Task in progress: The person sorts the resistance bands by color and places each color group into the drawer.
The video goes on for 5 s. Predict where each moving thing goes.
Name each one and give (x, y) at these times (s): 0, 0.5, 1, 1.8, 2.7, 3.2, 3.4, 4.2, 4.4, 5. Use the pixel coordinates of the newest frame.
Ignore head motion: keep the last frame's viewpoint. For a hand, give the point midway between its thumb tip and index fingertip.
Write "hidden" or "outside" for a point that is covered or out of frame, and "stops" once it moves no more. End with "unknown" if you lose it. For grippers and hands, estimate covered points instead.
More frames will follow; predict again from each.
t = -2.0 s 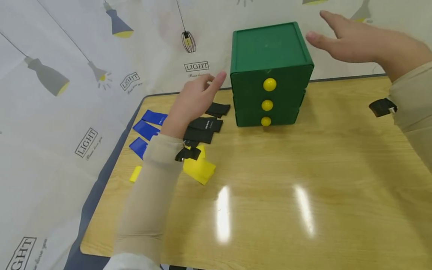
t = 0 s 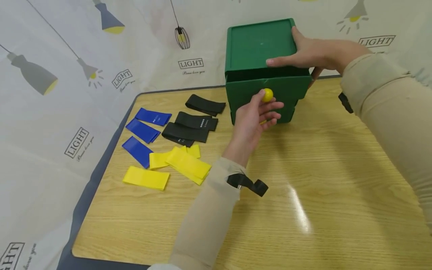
green drawer with yellow knob: (268, 86) (269, 97) (270, 106) stops
left hand: (267, 96) (267, 110) (270, 121) (273, 126) (232, 114) (159, 95) (152, 100) (160, 117) (162, 121) (170, 128)

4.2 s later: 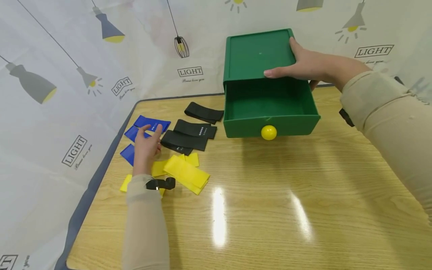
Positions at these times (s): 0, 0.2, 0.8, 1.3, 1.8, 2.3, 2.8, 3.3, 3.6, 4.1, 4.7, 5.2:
black resistance band: (184, 141) (184, 141) (184, 141) (185, 141) (183, 140) (181, 137) (180, 133) (176, 118) (179, 114) (194, 118) (214, 127) (239, 111)
left hand: (158, 124) (160, 128) (169, 135) (170, 138) (169, 136) (168, 127) (166, 121) (162, 104) (166, 96) (182, 93) (204, 98) (230, 84)

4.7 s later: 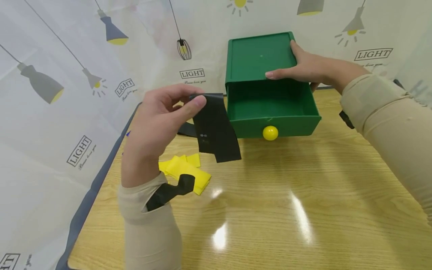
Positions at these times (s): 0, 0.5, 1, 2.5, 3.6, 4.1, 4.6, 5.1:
black resistance band: (217, 127) (241, 112) (243, 106) stops
black resistance band: (187, 130) (187, 130) (187, 130) (187, 130) (187, 130) (187, 130) (187, 130) (196, 129)
left hand: (207, 99) (233, 85) (238, 75) (223, 81) (178, 121) (182, 126) stops

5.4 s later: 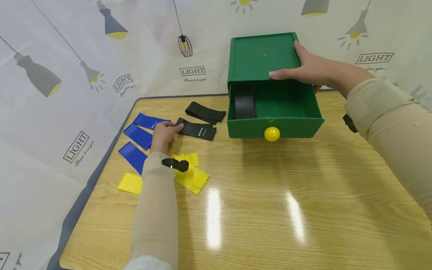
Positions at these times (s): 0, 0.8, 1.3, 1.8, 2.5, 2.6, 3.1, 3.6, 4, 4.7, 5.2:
black resistance band: (196, 129) (194, 130) (193, 131) (193, 129) (189, 115) (195, 120) (227, 143) (255, 125) (258, 119) (260, 114) (259, 115)
left hand: (182, 125) (180, 125) (180, 125) (182, 121) (185, 100) (189, 100) (226, 119) (255, 105) (262, 95) (267, 85) (266, 88)

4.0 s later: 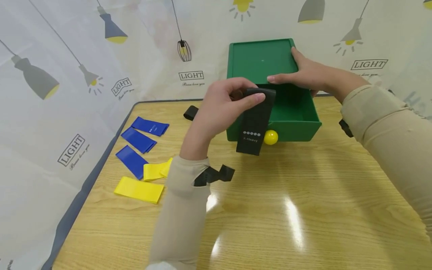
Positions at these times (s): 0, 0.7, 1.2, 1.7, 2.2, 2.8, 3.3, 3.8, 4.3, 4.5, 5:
black resistance band: (255, 121) (258, 117) (257, 118) (257, 103) (260, 96) (260, 94) (258, 96) (257, 108) stops
left hand: (260, 98) (264, 89) (263, 92) (260, 79) (262, 77) (260, 73) (260, 78) (263, 93) (259, 94) (258, 91) (251, 85)

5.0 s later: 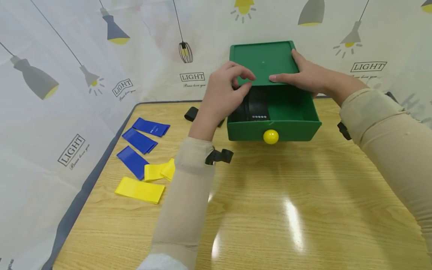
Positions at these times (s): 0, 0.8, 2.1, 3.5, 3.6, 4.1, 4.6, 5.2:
black resistance band: (259, 106) (259, 106) (269, 114) (268, 107) stops
left hand: (253, 85) (273, 93) (284, 95) (147, 113) (136, 119) (135, 140) (175, 109) (193, 107)

